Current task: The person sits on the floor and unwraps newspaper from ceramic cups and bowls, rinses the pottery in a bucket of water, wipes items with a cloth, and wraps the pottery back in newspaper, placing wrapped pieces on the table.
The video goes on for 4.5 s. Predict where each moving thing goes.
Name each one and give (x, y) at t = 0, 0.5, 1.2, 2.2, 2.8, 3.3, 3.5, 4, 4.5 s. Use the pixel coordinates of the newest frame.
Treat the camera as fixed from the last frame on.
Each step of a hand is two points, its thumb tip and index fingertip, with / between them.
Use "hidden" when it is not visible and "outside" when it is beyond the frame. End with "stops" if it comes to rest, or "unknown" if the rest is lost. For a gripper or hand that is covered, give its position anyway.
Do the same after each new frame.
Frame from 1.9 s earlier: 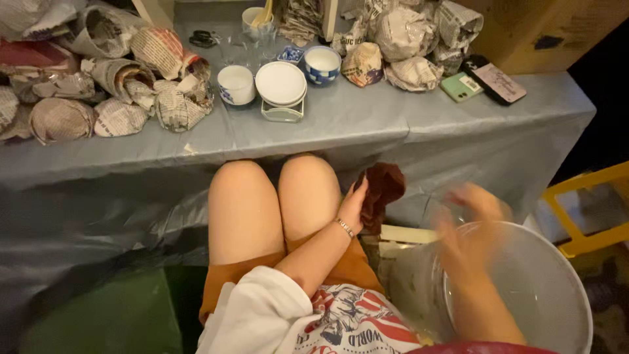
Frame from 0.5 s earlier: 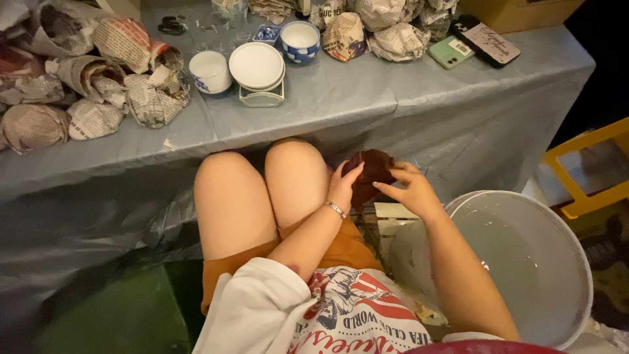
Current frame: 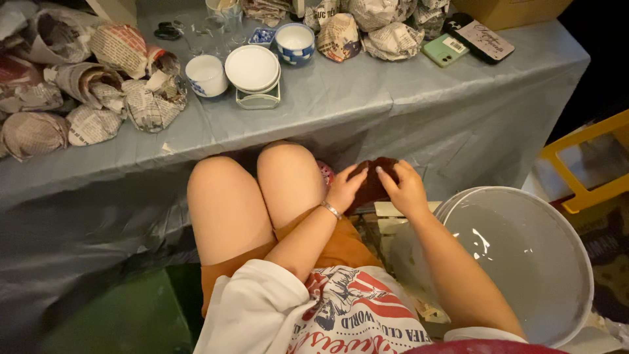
dark brown cloth: (376, 180) (381, 182) (375, 194) (406, 161) (396, 144) (393, 162) (395, 103) (356, 75) (361, 78)
small clear stemmed glass: hidden hidden (373, 204) (374, 169) (308, 63) (314, 66) stops
left hand: (365, 172)/(365, 168) (385, 191)/(369, 186) (363, 166)/(371, 166) (362, 179)/(358, 152) (324, 71)/(308, 71) (323, 79)/(301, 82) (331, 101)/(311, 87) (338, 125)/(334, 123) (326, 129)/(327, 126)
right hand: (379, 175)/(385, 170) (394, 164)/(389, 174) (389, 164)/(381, 173) (464, 156)/(443, 150) (458, 155)/(438, 150) (422, 157)/(417, 147) (417, 104)/(423, 92) (369, 82)/(378, 65) (380, 62)/(401, 23)

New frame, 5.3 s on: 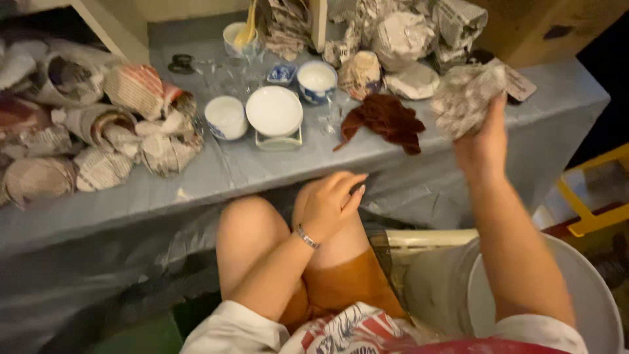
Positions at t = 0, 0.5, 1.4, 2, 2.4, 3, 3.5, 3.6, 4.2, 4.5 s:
newspaper sheet with red headline: (468, 96) (379, 212) (353, 220) (364, 226) (365, 233) (365, 224) (353, 215) (352, 218) (340, 222) (349, 231)
small white ceramic saucer: hidden hidden hidden hidden hidden hidden (336, 232) (339, 233) (384, 191) (447, 111)
left hand: (362, 190)/(364, 177) (373, 227)/(374, 210) (330, 223)/(339, 202) (339, 257)/(339, 253) (345, 250)/(347, 216) (337, 224)/(333, 220) (301, 208)/(307, 207) (296, 206)/(304, 208) (283, 206)/(295, 206) (291, 207)/(297, 205)
right hand: (501, 96)/(480, 77) (397, 211)/(397, 186) (369, 219)/(360, 205) (390, 200)/(384, 192) (395, 205)/(387, 202) (368, 261)/(362, 252) (363, 248)/(348, 230) (356, 255)/(344, 230) (403, 208)/(401, 193) (446, 127)/(443, 116)

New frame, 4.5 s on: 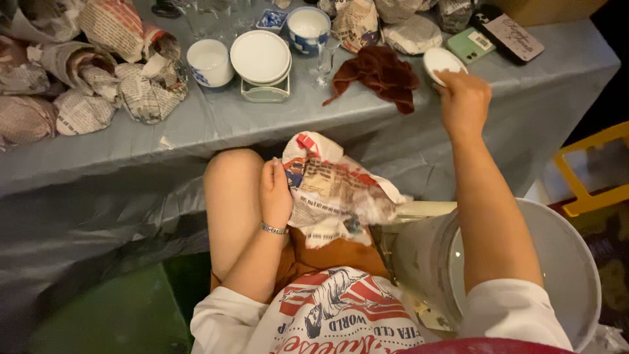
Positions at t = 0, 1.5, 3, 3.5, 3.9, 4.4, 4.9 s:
newspaper sheet with red headline: (336, 191) (341, 214) (339, 226) (323, 211) (331, 196) (314, 190) (305, 188)
left hand: (278, 163)/(286, 163) (293, 193)/(295, 144) (281, 246)/(291, 234) (287, 290)/(266, 216) (294, 214)/(285, 201) (261, 202)/(259, 196) (240, 197)/(232, 184)
right hand: (442, 85)/(440, 73) (381, 182)/(367, 160) (399, 236)/(361, 219) (366, 220)/(361, 211) (367, 214)/(363, 174) (373, 177)/(366, 180) (360, 175)/(360, 179)

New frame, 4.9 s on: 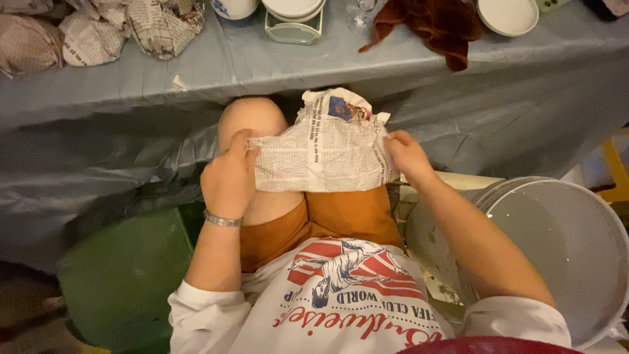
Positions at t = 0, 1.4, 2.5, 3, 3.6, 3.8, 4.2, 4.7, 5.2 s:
newspaper sheet with red headline: (324, 148) (343, 181) (348, 175) (349, 177) (349, 172) (353, 159) (352, 143) (358, 147) (348, 170)
left hand: (256, 152)/(247, 136) (341, 164)/(348, 155) (349, 150)/(340, 137) (337, 146)/(345, 136) (344, 154)/(357, 138) (361, 175)/(363, 142) (357, 161)/(351, 116) (351, 176)/(339, 140) (298, 155)/(325, 135)
right hand: (386, 140)/(384, 143) (386, 154)/(381, 146) (388, 141)/(386, 125) (386, 142)/(380, 130) (390, 131)/(392, 123) (400, 123)/(408, 107) (409, 140)/(409, 136) (398, 166)/(373, 145) (393, 181)/(367, 174)

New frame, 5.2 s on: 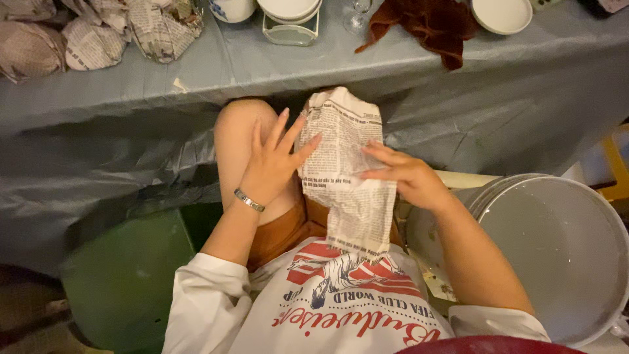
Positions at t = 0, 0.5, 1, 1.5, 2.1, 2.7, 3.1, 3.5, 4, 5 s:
newspaper sheet with red headline: (346, 169) (365, 190) (361, 180) (349, 156) (352, 160) (356, 158) (352, 158) (354, 133) (350, 130) (343, 129)
left hand: (297, 155)/(323, 135) (326, 166)/(328, 147) (328, 207)/(342, 203) (321, 195)/(331, 151) (312, 207)/(338, 178) (324, 201)/(326, 185) (317, 204)/(324, 189) (315, 147)/(310, 155) (311, 117)/(307, 136) (356, 157)/(349, 119)
right hand: (390, 180)/(365, 173) (396, 153)/(387, 145) (376, 158)/(400, 144) (394, 191)/(359, 174) (388, 209)/(359, 190) (402, 189)/(400, 186) (395, 194)/(388, 184) (396, 125)/(390, 134) (390, 123)/(390, 133) (362, 152)/(359, 125)

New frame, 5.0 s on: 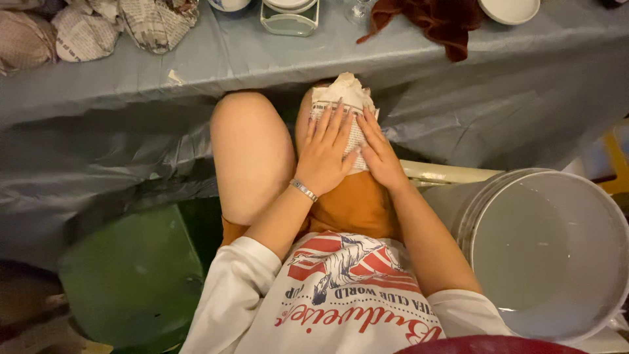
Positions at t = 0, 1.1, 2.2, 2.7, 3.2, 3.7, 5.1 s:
newspaper sheet with red headline: (343, 123) (355, 143) (349, 135) (346, 135) (350, 129) (342, 129) outside
left hand: (356, 151)/(349, 112) (335, 133)/(331, 125) (317, 159)/(340, 145) (323, 152)/(309, 162) (325, 134)/(339, 109) (337, 139)/(326, 98) outside
right hand: (363, 146)/(360, 118) (397, 184)/(380, 168) (375, 161)/(359, 143) (372, 138)/(378, 138) (368, 133)/(374, 112) (350, 137)/(355, 103) outside

